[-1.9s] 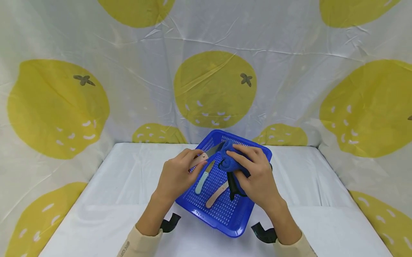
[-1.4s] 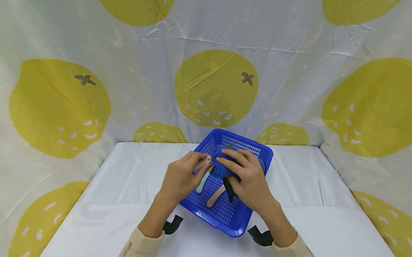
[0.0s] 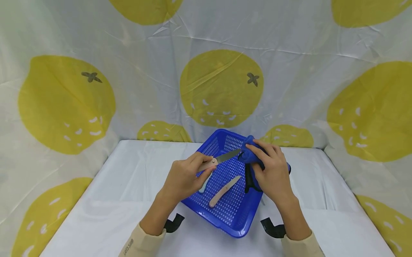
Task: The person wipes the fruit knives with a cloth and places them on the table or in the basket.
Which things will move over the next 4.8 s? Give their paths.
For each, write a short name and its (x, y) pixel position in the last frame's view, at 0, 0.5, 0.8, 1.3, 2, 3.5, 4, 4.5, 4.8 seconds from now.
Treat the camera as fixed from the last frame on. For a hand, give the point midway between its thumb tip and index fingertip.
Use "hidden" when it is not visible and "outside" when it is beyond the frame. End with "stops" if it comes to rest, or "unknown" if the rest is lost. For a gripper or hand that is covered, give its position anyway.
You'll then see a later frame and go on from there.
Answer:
blue cloth with black trim: (254, 163) (241, 167) (231, 170) (232, 169) (245, 164) (230, 170) (235, 169) (248, 164) (257, 161)
right hand: (246, 153) (233, 161) (222, 168) (223, 166) (236, 158) (221, 170) (227, 165) (239, 157) (250, 152)

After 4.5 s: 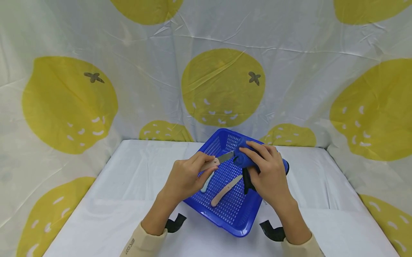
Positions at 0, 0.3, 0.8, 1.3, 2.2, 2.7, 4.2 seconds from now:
blue cloth with black trim: (250, 163) (259, 160) (242, 167) (230, 169) (242, 166) (254, 162) (236, 168)
right hand: (240, 156) (251, 151) (235, 161) (221, 168) (233, 160) (246, 153) (227, 164)

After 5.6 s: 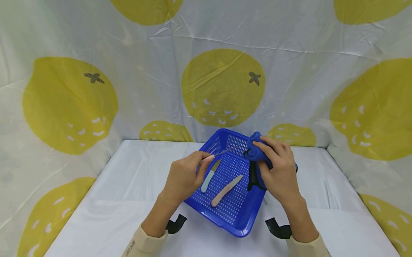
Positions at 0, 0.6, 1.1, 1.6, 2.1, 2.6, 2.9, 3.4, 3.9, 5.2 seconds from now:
blue cloth with black trim: (259, 160) (254, 162) (241, 168) (233, 168) (240, 165) (246, 163) (251, 162) (259, 159) (242, 166) (247, 163)
right hand: (253, 151) (246, 155) (232, 162) (224, 166) (229, 163) (235, 159) (242, 155) (252, 150) (232, 159) (238, 155)

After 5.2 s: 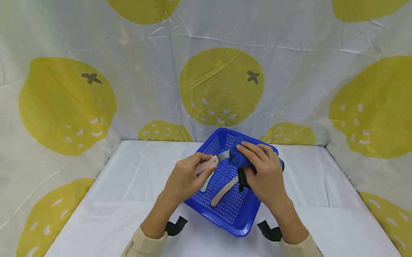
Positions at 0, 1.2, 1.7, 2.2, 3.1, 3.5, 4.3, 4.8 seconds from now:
blue cloth with black trim: (246, 163) (232, 173) (233, 173) (242, 167) (247, 166) (233, 174) (239, 169) (253, 164)
right hand: (237, 154) (224, 165) (223, 165) (234, 158) (241, 156) (224, 166) (230, 161) (246, 152)

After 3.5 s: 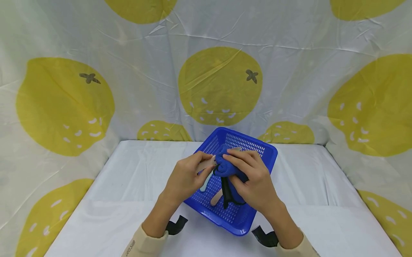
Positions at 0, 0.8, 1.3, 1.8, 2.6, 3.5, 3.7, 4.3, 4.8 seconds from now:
pink-handled fruit knife: (213, 159) (216, 159) (217, 159) (215, 158) (212, 161) (215, 159) (214, 157) (219, 184) (217, 185)
blue cloth with black trim: (232, 173) (238, 169) (252, 163) (255, 161) (230, 173) (251, 162) (262, 158) (265, 158) (270, 159)
left hand: (208, 164) (209, 165) (209, 166) (207, 165) (208, 165) (207, 165) (206, 163) (213, 168) (198, 161)
right hand: (222, 166) (229, 160) (245, 151) (248, 151) (221, 166) (245, 151) (256, 146) (261, 145) (266, 145)

